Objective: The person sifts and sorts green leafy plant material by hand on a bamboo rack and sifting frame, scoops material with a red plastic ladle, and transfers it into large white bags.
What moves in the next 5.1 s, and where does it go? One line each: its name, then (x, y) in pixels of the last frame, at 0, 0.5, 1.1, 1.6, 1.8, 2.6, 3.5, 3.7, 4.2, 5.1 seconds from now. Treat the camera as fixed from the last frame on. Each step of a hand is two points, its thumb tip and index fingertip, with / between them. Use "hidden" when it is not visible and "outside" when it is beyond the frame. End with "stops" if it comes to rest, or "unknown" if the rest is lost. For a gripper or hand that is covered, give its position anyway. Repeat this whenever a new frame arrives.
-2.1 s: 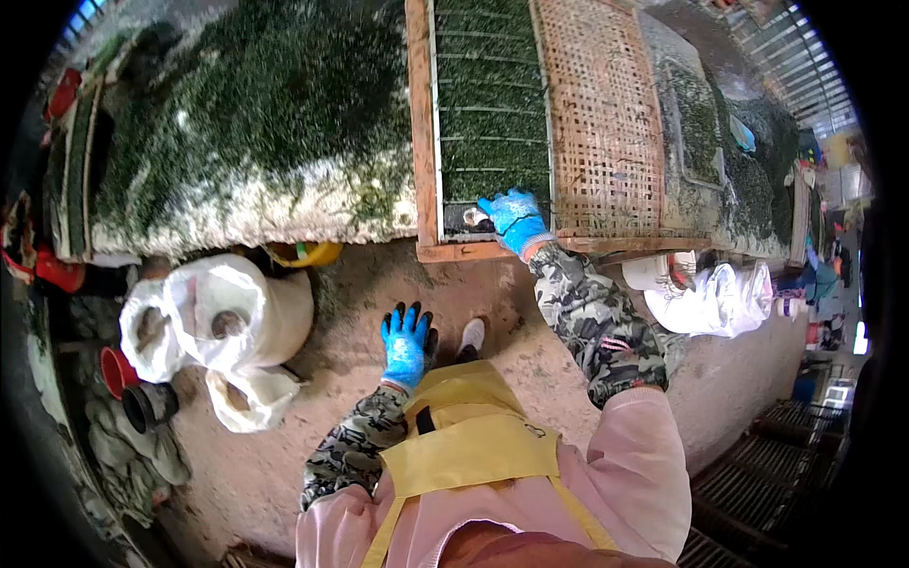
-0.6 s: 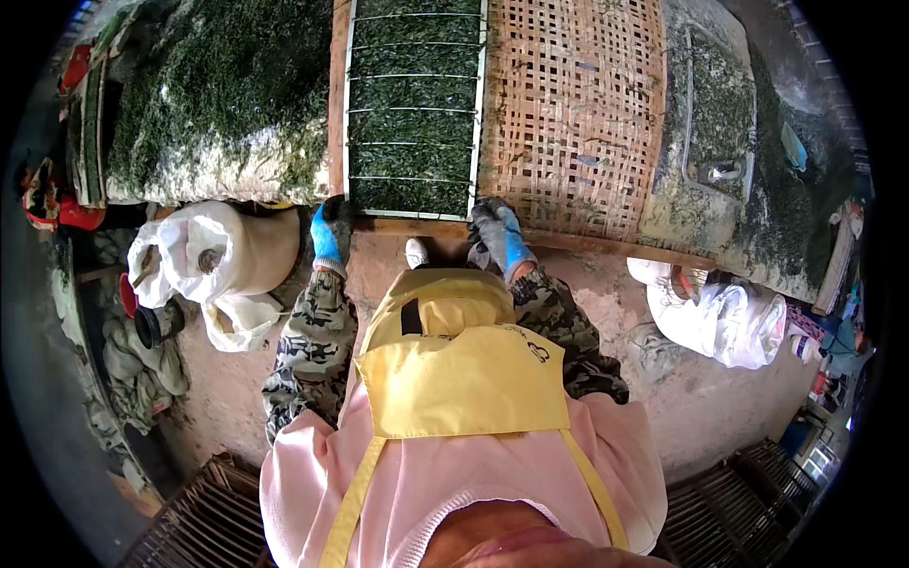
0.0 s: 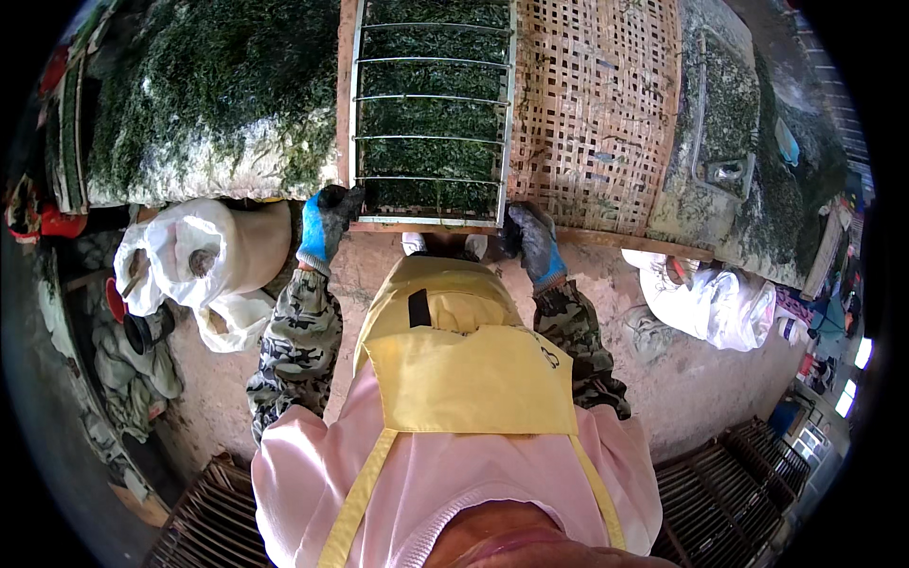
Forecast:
ladder-like metal frame: (433, 78) (432, 70) (425, 80) (431, 77) (431, 78) (430, 78) (429, 36) (431, 21) (485, 1) outside
left hand: (360, 192)/(357, 203) (349, 188)/(338, 214) (407, 235)/(393, 202) (433, 193)/(428, 180) (423, 196)/(407, 175) (432, 210)/(415, 173) (320, 199)/(338, 178) (291, 178)/(359, 149) (477, 227)/(462, 133) (409, 172)/(414, 146)
right hand: (515, 207)/(509, 213) (524, 214)/(512, 215) (506, 214)/(497, 204) (508, 219)/(502, 200) (506, 221)/(501, 201) (508, 223)/(503, 205) (510, 225)/(500, 205) (518, 214)/(499, 206) (535, 175)/(527, 172) (569, 156)/(574, 142)

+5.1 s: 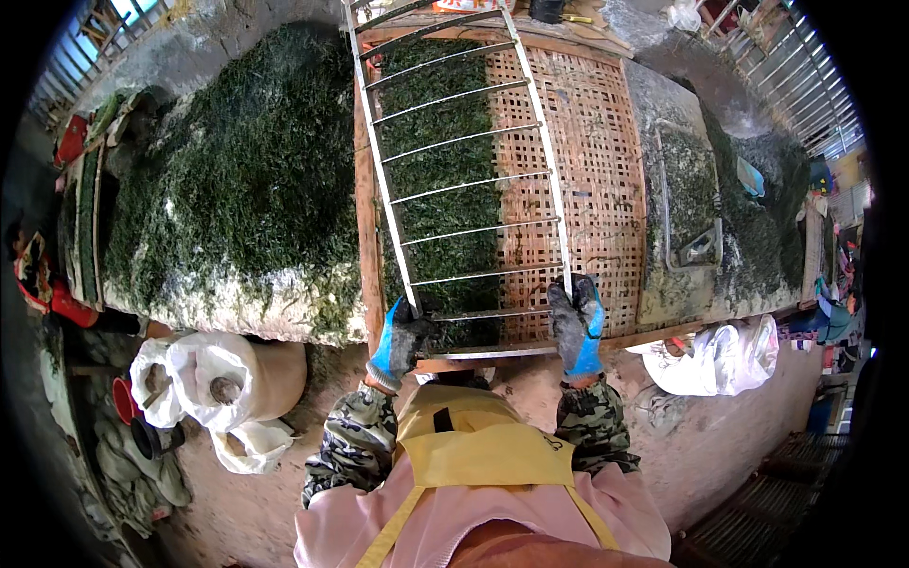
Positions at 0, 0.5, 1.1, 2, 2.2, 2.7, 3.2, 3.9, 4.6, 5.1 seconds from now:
ladder-like metal frame: (463, 163) (519, 173) (591, 196) (562, 174) (562, 174) (562, 174) (562, 174) (562, 174) (562, 174) (570, 182)
gray rectangular board: (679, 196) (679, 196) (679, 196) (661, 207) (667, 197) (666, 199) (625, 198) (386, 186) (393, 189) (437, 167)
rectangular tray of green scraps: (687, 195) (687, 195) (687, 195) (687, 195) (687, 195) (674, 200) (631, 203) (392, 198) (394, 200) (429, 177)
left hand: (430, 324)/(432, 301) (457, 337)/(459, 313) (535, 331)/(530, 317) (644, 266)/(633, 255) (645, 249)/(641, 253) (638, 171)/(630, 175) (570, 177)/(571, 189) (290, 215)/(303, 209) (313, 197)/(320, 197) (526, 196)/(536, 160)
right hand: (560, 294)/(563, 280) (583, 314)/(587, 309) (631, 317)/(636, 309) (696, 290)/(692, 286) (706, 284)/(698, 281) (713, 278)/(699, 272) (686, 303)/(675, 289) (506, 300)/(499, 288) (563, 277)/(569, 264) (629, 215)/(636, 201)

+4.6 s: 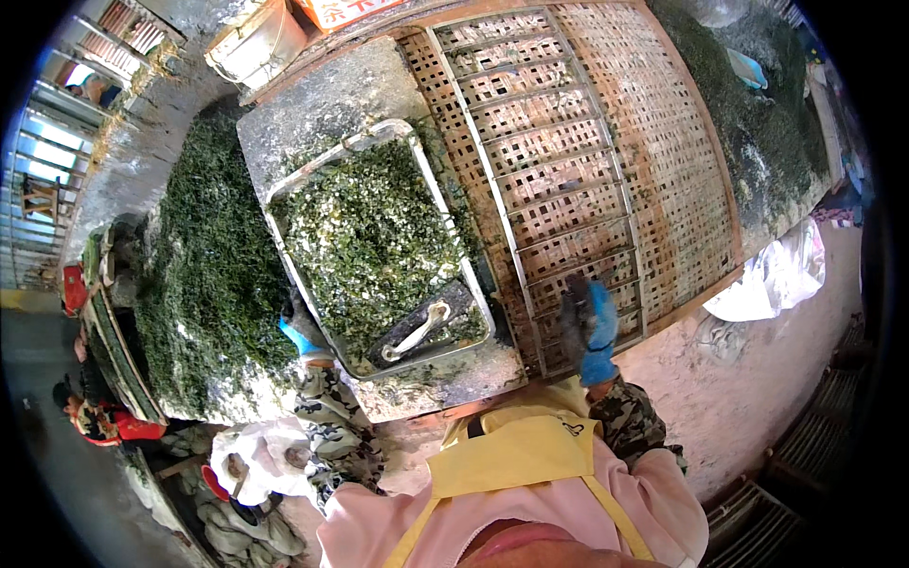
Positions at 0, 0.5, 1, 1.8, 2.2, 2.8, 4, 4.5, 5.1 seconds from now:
ladder-like metal frame: (547, 182) (552, 171) (537, 165) (546, 159) (546, 173) (552, 170) (544, 163) (535, 164) (560, 177)
left hand: (293, 290)/(301, 283) (492, 242)/(485, 203) (553, 199)/(500, 167) (555, 197)/(498, 167) (552, 195)/(494, 170) (544, 188)/(504, 162) (535, 52)/(535, 42) (546, 54)/(538, 61) (636, 239)/(635, 232)
right hand: (571, 295)/(575, 275) (633, 192)/(637, 171) (489, 51)/(474, 33) (663, 20)/(654, 16) (656, 205)/(659, 175) (630, 210)/(630, 190) (614, 216)/(623, 179) (611, 220)/(612, 186) (649, 246)/(643, 214)

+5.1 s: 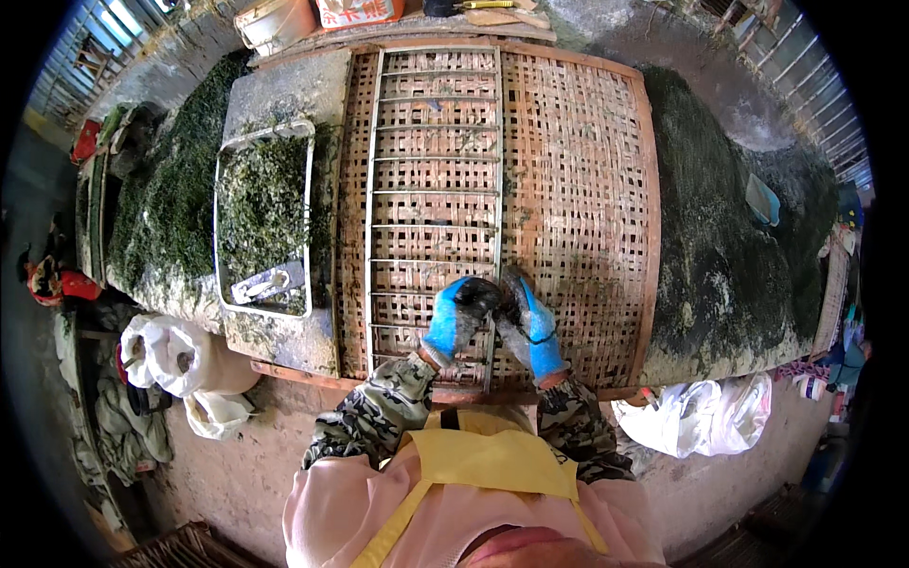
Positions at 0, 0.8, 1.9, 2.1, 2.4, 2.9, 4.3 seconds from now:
heap of dark green plant strands: (696, 170) (696, 170) (698, 143) (704, 167) (684, 231) (688, 219) (669, 232)
left hand: (490, 300)/(492, 292) (635, 328)/(647, 314) (665, 167)/(672, 153) (670, 206)/(678, 189) (661, 330)/(672, 307) (626, 199)/(611, 169) (642, 199)/(645, 200)
right hand: (504, 313)/(511, 279) (678, 337)/(692, 325) (684, 179)/(691, 151) (690, 217)/(697, 199) (690, 317)/(687, 301) (708, 183)/(728, 178) (685, 215)/(682, 225)

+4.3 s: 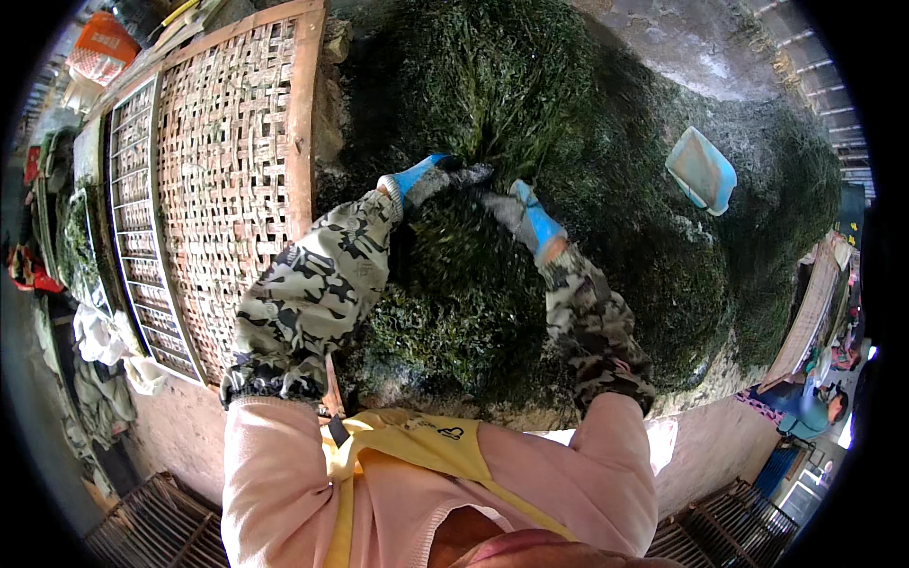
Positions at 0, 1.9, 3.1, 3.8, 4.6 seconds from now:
heap of dark green plant strands: (469, 213) (443, 275) (482, 238) stops
left hand: (449, 161)/(463, 161) (389, 350)/(415, 328) (420, 304)/(458, 279) (373, 239)/(400, 220) (402, 264)/(411, 247)
right hand: (486, 190)/(492, 204) (570, 290)/(573, 273) (511, 418)/(530, 408) (484, 402)/(492, 400) (474, 380)/(483, 375)

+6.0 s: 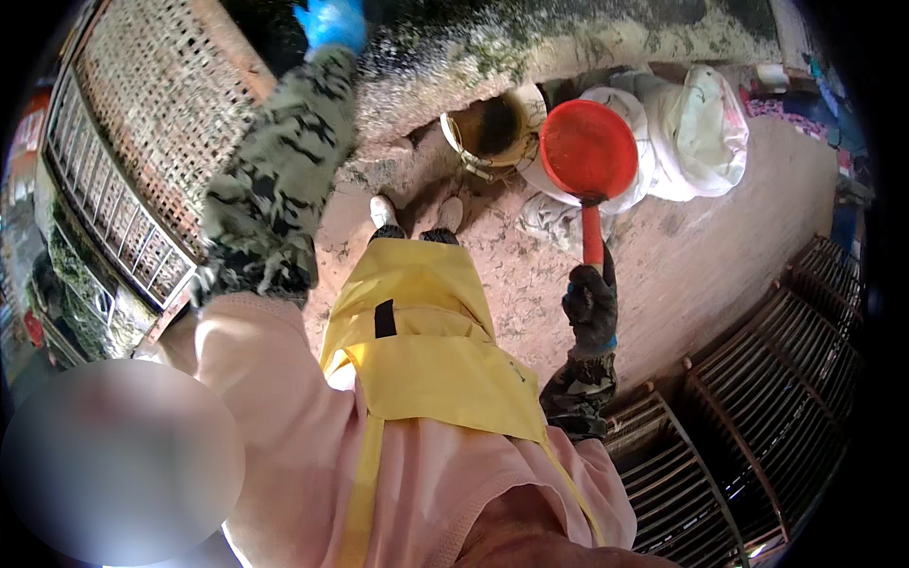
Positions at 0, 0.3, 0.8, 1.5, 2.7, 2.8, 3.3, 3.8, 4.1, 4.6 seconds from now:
red plastic ladle: (588, 156) (585, 65) outside outside outside hidden hidden hidden hidden hidden
left hand: (360, 12)/outside (417, 124)/(405, 89) (377, 226)/(373, 193) (373, 229)/(374, 201) (349, 199)/(346, 177) (351, 190)/(350, 164) (369, 113)/(367, 96) (385, 109)/(380, 86) (381, 106)/(376, 85) (400, 98)/(400, 74)
right hand: (590, 277)/(600, 242) (598, 256)/(609, 203) outside/(502, 0) outside outside outside outside unknown

